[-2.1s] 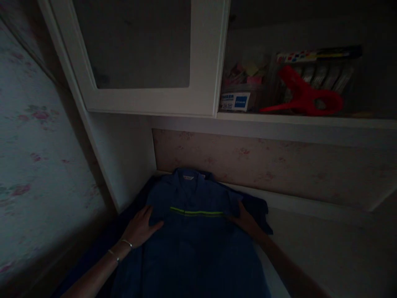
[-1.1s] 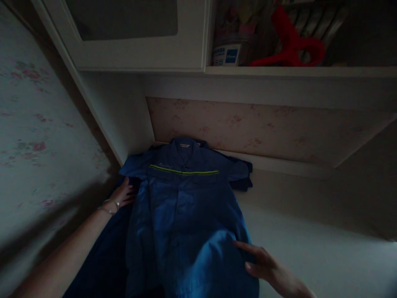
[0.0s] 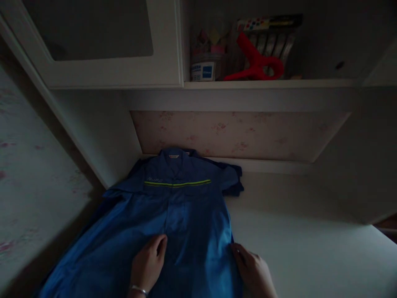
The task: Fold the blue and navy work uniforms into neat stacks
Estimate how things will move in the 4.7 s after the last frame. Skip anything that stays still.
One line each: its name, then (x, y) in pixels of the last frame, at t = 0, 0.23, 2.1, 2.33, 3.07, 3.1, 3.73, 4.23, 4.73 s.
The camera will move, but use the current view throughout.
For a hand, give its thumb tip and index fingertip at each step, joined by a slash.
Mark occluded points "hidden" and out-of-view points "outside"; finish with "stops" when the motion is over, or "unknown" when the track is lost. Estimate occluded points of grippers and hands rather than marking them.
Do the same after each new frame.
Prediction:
light blue work shirt: (172, 230) (174, 227) (225, 253) (228, 252) (237, 246) (236, 246) (238, 253) (241, 258) (251, 268)
right hand: (234, 247)/(229, 250) (233, 246)/(229, 250) (295, 170)/(284, 171) unknown

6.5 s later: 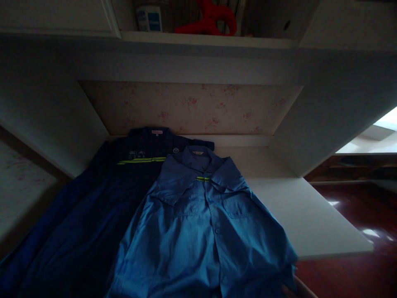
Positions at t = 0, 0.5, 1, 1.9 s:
light blue work shirt: hidden hidden (218, 216) (240, 183)

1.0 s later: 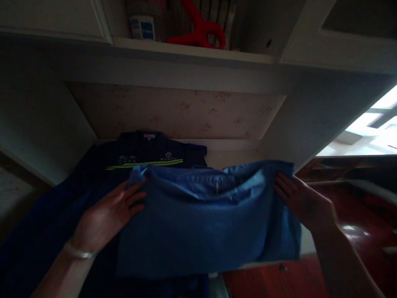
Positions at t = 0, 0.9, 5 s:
light blue work shirt: (210, 222) (233, 184) (251, 168)
navy work shirt with thin stripe: (93, 195) (93, 195) (171, 205)
left hand: (134, 182)/(140, 172) (207, 172)/(203, 166) (122, 185)/(118, 185)
right hand: (285, 177)/(281, 168) (242, 166)/(242, 162) (227, 167)/(228, 170)

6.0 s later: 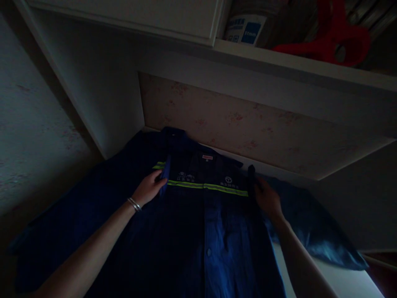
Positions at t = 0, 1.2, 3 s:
navy work shirt with thin stripe: (202, 228) (198, 248) (216, 230)
left hand: (169, 181)/(167, 174) outside (144, 211)/(149, 207)
right hand: (255, 187)/(254, 179) outside (279, 237)/(279, 234)

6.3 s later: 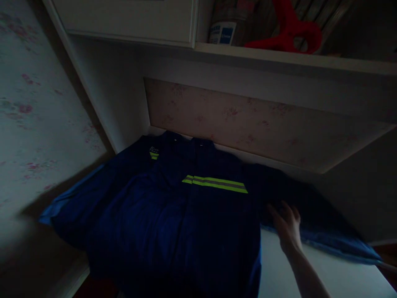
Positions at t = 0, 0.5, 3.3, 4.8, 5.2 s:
right hand: (271, 206)/(280, 199) (242, 227)/(244, 215) unknown

